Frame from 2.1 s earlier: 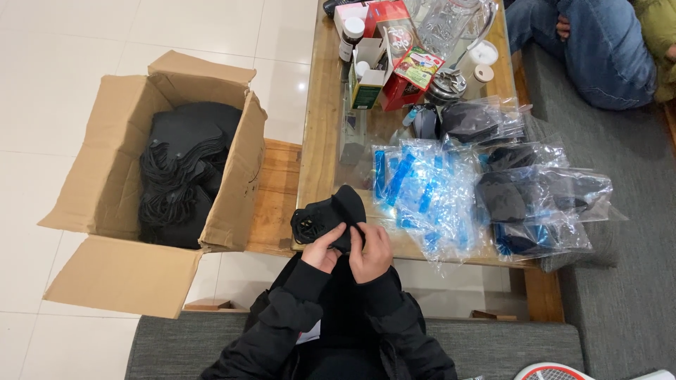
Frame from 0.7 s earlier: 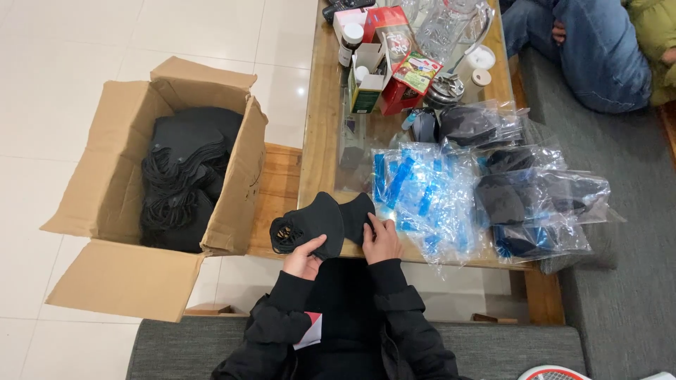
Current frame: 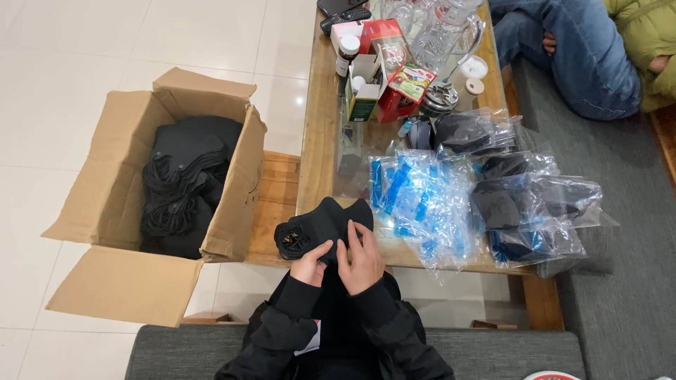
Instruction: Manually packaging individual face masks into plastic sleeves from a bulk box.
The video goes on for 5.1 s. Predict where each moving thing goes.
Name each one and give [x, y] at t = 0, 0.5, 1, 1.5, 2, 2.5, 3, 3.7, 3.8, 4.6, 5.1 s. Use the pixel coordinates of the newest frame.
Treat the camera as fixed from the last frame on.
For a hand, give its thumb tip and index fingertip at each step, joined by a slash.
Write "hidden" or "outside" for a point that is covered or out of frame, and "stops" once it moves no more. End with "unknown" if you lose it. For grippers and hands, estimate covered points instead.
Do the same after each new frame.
stack of black face masks: [311, 232] [308, 234] [284, 234] [284, 236] [298, 237] [304, 238] [302, 239] [298, 242] [291, 240] [290, 240] [301, 239]
black face mask: hidden [332, 222] [347, 218] [348, 221] [350, 220] [355, 215] [355, 215] [355, 215] [355, 215] hidden hidden
black face mask: hidden hidden hidden hidden hidden hidden hidden [320, 232] [317, 235] [348, 222] [351, 220]
left hand: [337, 241]/[325, 240] [343, 237]/[332, 232] [306, 243]/[298, 236] [308, 242]/[300, 238] [320, 244]/[308, 239] [327, 244]/[314, 241] [329, 245]/[317, 249] [324, 246]/[316, 240] [314, 246]/[303, 238] [309, 247]/[297, 238] [322, 244]/[310, 241]
right hand: [343, 237]/[350, 221] [347, 238]/[351, 236] [366, 225]/[369, 223] [362, 228]/[372, 218] [360, 227]/[365, 219] [347, 233]/[343, 226] [333, 242]/[337, 228] [337, 241]/[335, 236] [344, 246]/[332, 238] [360, 230]/[375, 214] [359, 228]/[361, 219]

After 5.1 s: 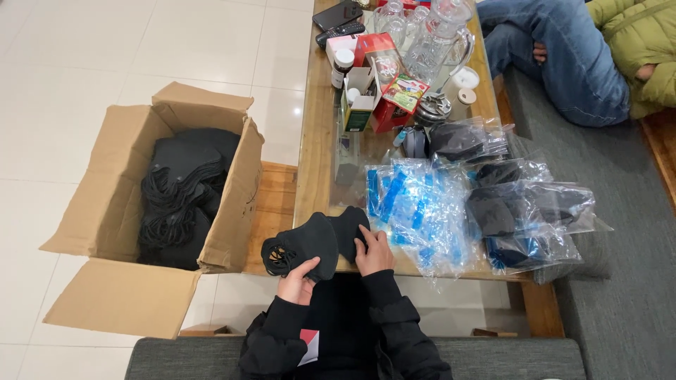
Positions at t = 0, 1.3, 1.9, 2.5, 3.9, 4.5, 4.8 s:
stack of black face masks: [301, 249] [302, 252] [292, 255] [285, 250] [303, 251] [300, 255] [288, 259]
black face mask: hidden [323, 240] [328, 241] [346, 232] [356, 225] stops
left hand: [321, 254]/[310, 251] [337, 255]/[324, 247] [317, 254]/[313, 252] [307, 257]/[296, 250] [322, 263]/[315, 252] [325, 265]/[321, 251] [309, 264]/[299, 248]
right hand: [358, 237]/[360, 228] [338, 251]/[340, 249] [350, 242]/[355, 240] [354, 239]/[364, 228] [332, 253]/[339, 235] [342, 250]/[345, 246] [341, 255]/[335, 249]

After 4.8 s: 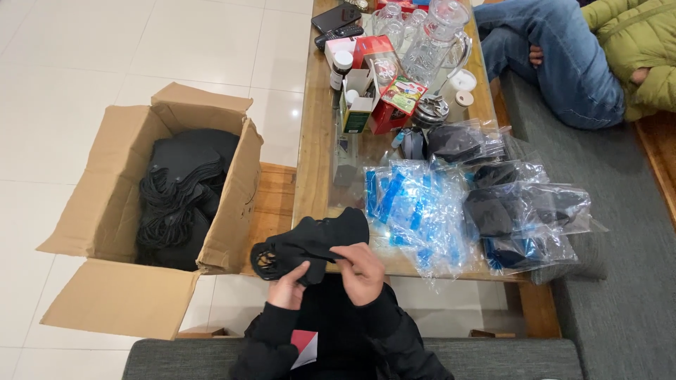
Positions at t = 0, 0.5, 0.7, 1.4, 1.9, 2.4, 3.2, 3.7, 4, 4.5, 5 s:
stack of black face masks: [285, 259] [275, 256] [281, 255] [288, 254] [296, 252] [300, 251] [300, 251] [302, 249] [302, 249] [298, 253] [295, 255]
black face mask: [316, 242] [343, 234] [343, 234] [343, 232] [345, 231] [353, 225] stops
left hand: [307, 264]/[297, 248] [292, 267]/[282, 251] [297, 267]/[286, 251] [304, 267]/[295, 251] [311, 263]/[307, 250] [315, 262]/[309, 249] [320, 263]/[316, 251] stops
right hand: [339, 254]/[333, 249] [351, 237]/[362, 228] [351, 239]/[363, 227] [349, 239]/[353, 230] [349, 239]/[353, 229] [347, 241]/[343, 233] [328, 254]/[336, 249] [331, 251]/[341, 231] [331, 252]/[340, 232] [330, 254]/[337, 257] [341, 249]/[345, 247]

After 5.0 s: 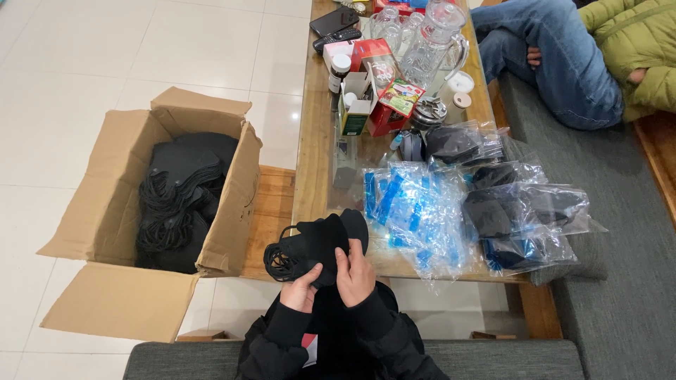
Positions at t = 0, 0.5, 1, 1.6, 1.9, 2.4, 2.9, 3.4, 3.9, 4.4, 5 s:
stack of black face masks: [295, 256] [264, 258] [281, 254] [297, 251] [298, 250] [301, 250] [297, 255] [298, 255] [292, 255] [278, 257] [286, 254]
black face mask: [326, 242] [339, 231] [341, 235] [345, 233] [345, 231] [351, 225] [351, 225] [351, 225] [351, 225] hidden hidden
black face mask: hidden hidden hidden hidden hidden hidden [320, 243] [327, 242] [315, 241] [340, 236] [341, 233]
left hand: [320, 266]/[316, 252] [283, 269]/[267, 252] [301, 260]/[289, 255] [317, 257]/[303, 254] [318, 256]/[308, 255] [320, 262]/[316, 256] [321, 265]/[315, 256] [323, 266]/[318, 253] [316, 255]/[309, 251] [296, 261]/[283, 254] [302, 264]/[292, 250]
right hand: [340, 250]/[344, 249] [350, 234]/[354, 235] [353, 241]/[363, 233] [353, 241]/[359, 230] [353, 240]/[359, 230] [329, 254]/[334, 236] [330, 254]/[339, 245] [333, 253]/[341, 252] [334, 251]/[329, 247] [356, 240]/[363, 234] [351, 241]/[353, 231]

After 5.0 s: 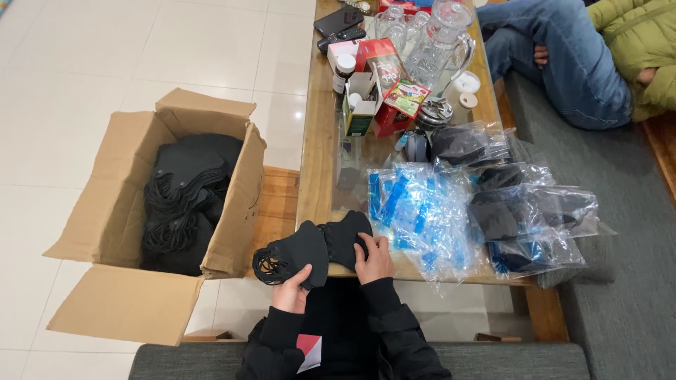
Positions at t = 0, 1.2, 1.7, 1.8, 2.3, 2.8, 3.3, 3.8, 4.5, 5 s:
stack of black face masks: [293, 256] [301, 256] [301, 255] [300, 255] [300, 258] [296, 259] [276, 256] [283, 256] [291, 255] [299, 257]
black face mask: hidden hidden [322, 246] [323, 245] [328, 244] [330, 245] [343, 238] [344, 237] [346, 236] [356, 229]
left hand: [308, 267]/[298, 253] [317, 267]/[309, 254] [320, 267]/[313, 255] [320, 267]/[316, 255] [326, 268]/[321, 255] [318, 267]/[313, 255] [294, 266]/[282, 252] [299, 266]/[287, 250] [307, 267]/[298, 253] [316, 267]/[310, 252]
right hand: [357, 244]/[359, 234] [346, 247]/[342, 239] [332, 257]/[336, 242] [330, 257]/[336, 251] [335, 257]/[340, 257] [345, 248]/[343, 251] [356, 237]/[365, 233] [354, 240]/[365, 222] [356, 240]/[356, 228] [333, 254]/[333, 241]

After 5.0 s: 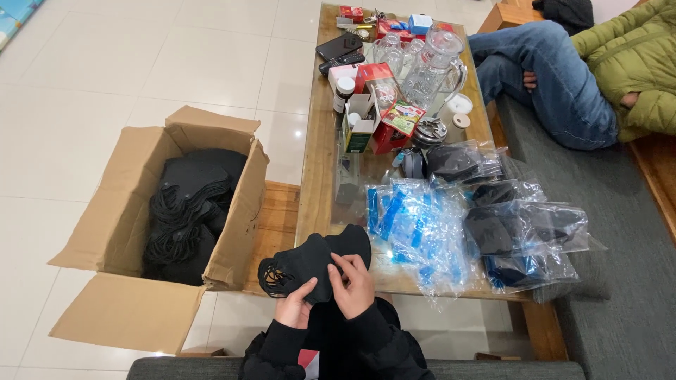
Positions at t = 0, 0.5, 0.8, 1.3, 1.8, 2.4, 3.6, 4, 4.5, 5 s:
stack of black face masks: [298, 270] [299, 270] [301, 270] [298, 274] [299, 273] [297, 271] [282, 270] [282, 272] [284, 272] [294, 268]
black face mask: hidden hidden hidden [320, 261] [322, 260] [325, 260] [340, 251] [342, 252] [342, 248] [348, 245]
left hand: [315, 280]/[309, 265] [316, 281]/[310, 269] [317, 282]/[313, 270] [320, 285]/[316, 271] [322, 284]/[316, 270] [320, 281]/[318, 269] [297, 280]/[287, 265] [299, 279]/[287, 268] [300, 280]/[290, 265] [310, 278]/[302, 264]
right hand: [331, 267]/[331, 254] [327, 271]/[333, 256] [328, 270]/[333, 257] [327, 270]/[332, 271] [327, 268]/[334, 272] [341, 263]/[338, 264] [358, 250]/[363, 234] [357, 250]/[362, 239] [339, 260]/[342, 241] [340, 263]/[339, 247]

